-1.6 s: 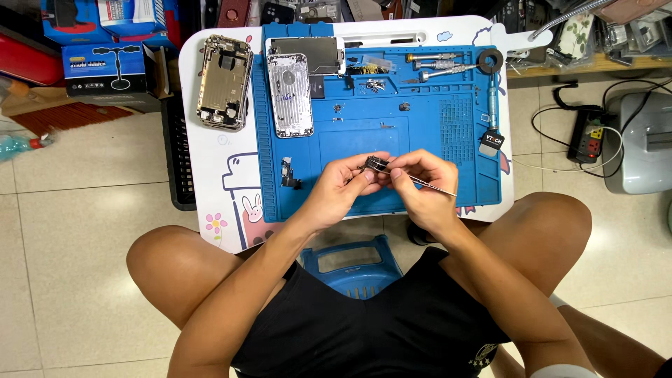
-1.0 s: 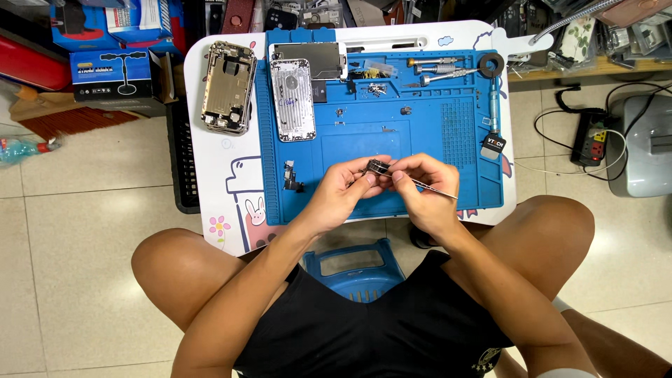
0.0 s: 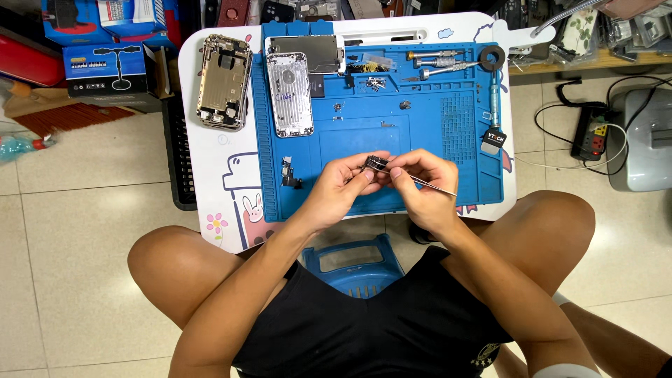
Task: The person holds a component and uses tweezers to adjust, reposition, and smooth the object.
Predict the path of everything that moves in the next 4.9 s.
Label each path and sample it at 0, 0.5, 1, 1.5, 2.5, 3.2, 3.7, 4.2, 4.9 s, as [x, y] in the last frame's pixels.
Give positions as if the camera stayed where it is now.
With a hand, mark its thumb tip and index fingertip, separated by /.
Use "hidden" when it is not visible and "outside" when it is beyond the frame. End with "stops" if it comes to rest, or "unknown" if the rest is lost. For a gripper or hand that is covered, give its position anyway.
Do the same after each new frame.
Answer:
phone logic board: [376, 164] [377, 164] [376, 165] [377, 157] [372, 148] [373, 158] [371, 157] [381, 161] [386, 166]
curved metal tweezers: [417, 180] [418, 179] [417, 181] [463, 160] [426, 180] [439, 171] [433, 182] [430, 190] [435, 190]
left hand: [374, 172]/[389, 152] [375, 171]/[390, 151] [373, 172]/[390, 150] [364, 161]/[380, 140] [375, 165]/[386, 142] [371, 176]/[377, 150] [370, 166]/[375, 150] [373, 178]/[379, 156] [377, 184]/[385, 160]
right hand: [390, 166]/[387, 165] [392, 165]/[389, 164] [389, 168]/[388, 167] [465, 139]/[435, 135] [385, 175]/[399, 174] [415, 156]/[414, 141] [419, 163]/[413, 151] [404, 178]/[405, 180] [404, 179]/[404, 180]

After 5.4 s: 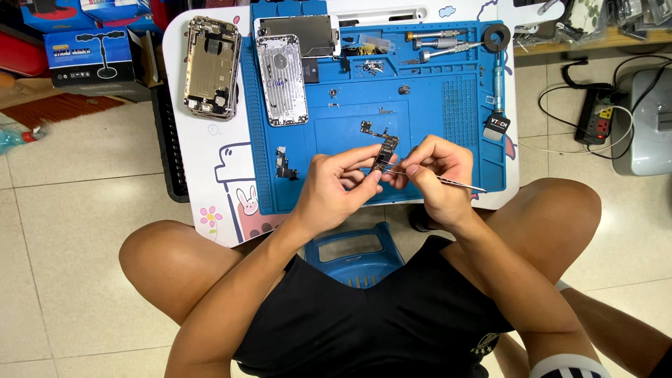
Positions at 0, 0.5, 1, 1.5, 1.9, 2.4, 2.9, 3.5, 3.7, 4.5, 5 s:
phone logic board: [384, 154] [384, 154] [375, 152] [368, 153] [372, 152] [366, 142] [368, 140] [351, 134] [345, 135] [344, 140] [342, 141]
curved metal tweezers: [437, 180] [435, 179] [448, 166] [443, 161] [437, 159] [419, 172] [420, 172] [434, 170] [421, 184] [412, 191] [414, 189]
left hand: [377, 177]/[384, 144] [375, 177]/[382, 146] [375, 161]/[382, 141] [363, 153]/[372, 132] [372, 160]/[373, 125] [366, 154]/[360, 119] [370, 154]/[365, 122] [363, 149]/[360, 134] [357, 146]/[353, 133] [362, 152]/[354, 132] [362, 151]/[354, 133]
right hand: [404, 167]/[403, 168] [403, 166]/[402, 167] [432, 146]/[430, 148] [428, 142]/[425, 141] [422, 143]/[420, 136] [384, 166]/[402, 150] [385, 162]/[402, 150] [416, 146]/[412, 147] [394, 165]/[393, 162] [385, 175]/[385, 178] [389, 171]/[387, 172]

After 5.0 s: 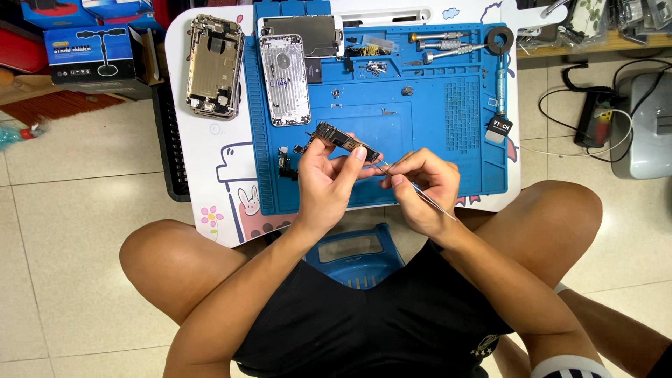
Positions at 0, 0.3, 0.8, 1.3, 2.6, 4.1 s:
phone logic board: [346, 142] [343, 140] [335, 135] [337, 138] [345, 145] [332, 129]
curved metal tweezers: [418, 191] [408, 182] [408, 184] [408, 182] [409, 183] [416, 178]
left hand: [366, 152]/[358, 134] [362, 150]/[354, 131] [355, 144]/[347, 128] [359, 147]/[352, 131] [365, 151]/[357, 138] [347, 136]/[342, 125]
right hand: [393, 172]/[391, 174] [382, 172]/[389, 156] [380, 166]/[377, 160] [382, 166]/[381, 159] [382, 163]/[379, 159] [386, 171]/[388, 167]

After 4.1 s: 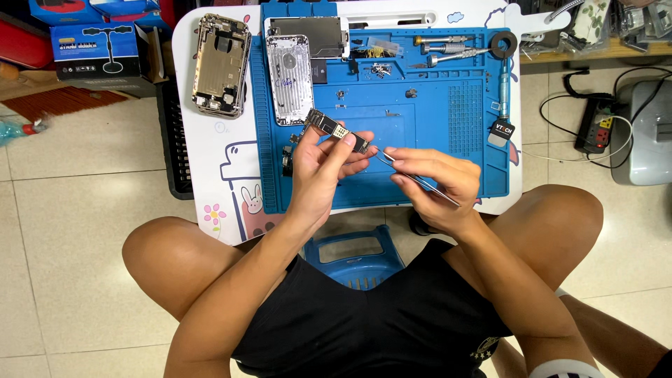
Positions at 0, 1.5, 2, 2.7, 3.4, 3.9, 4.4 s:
right hand: [390, 172]/[392, 168] [387, 168]/[385, 170] [385, 167]/[382, 170] [403, 167]/[409, 159] stops

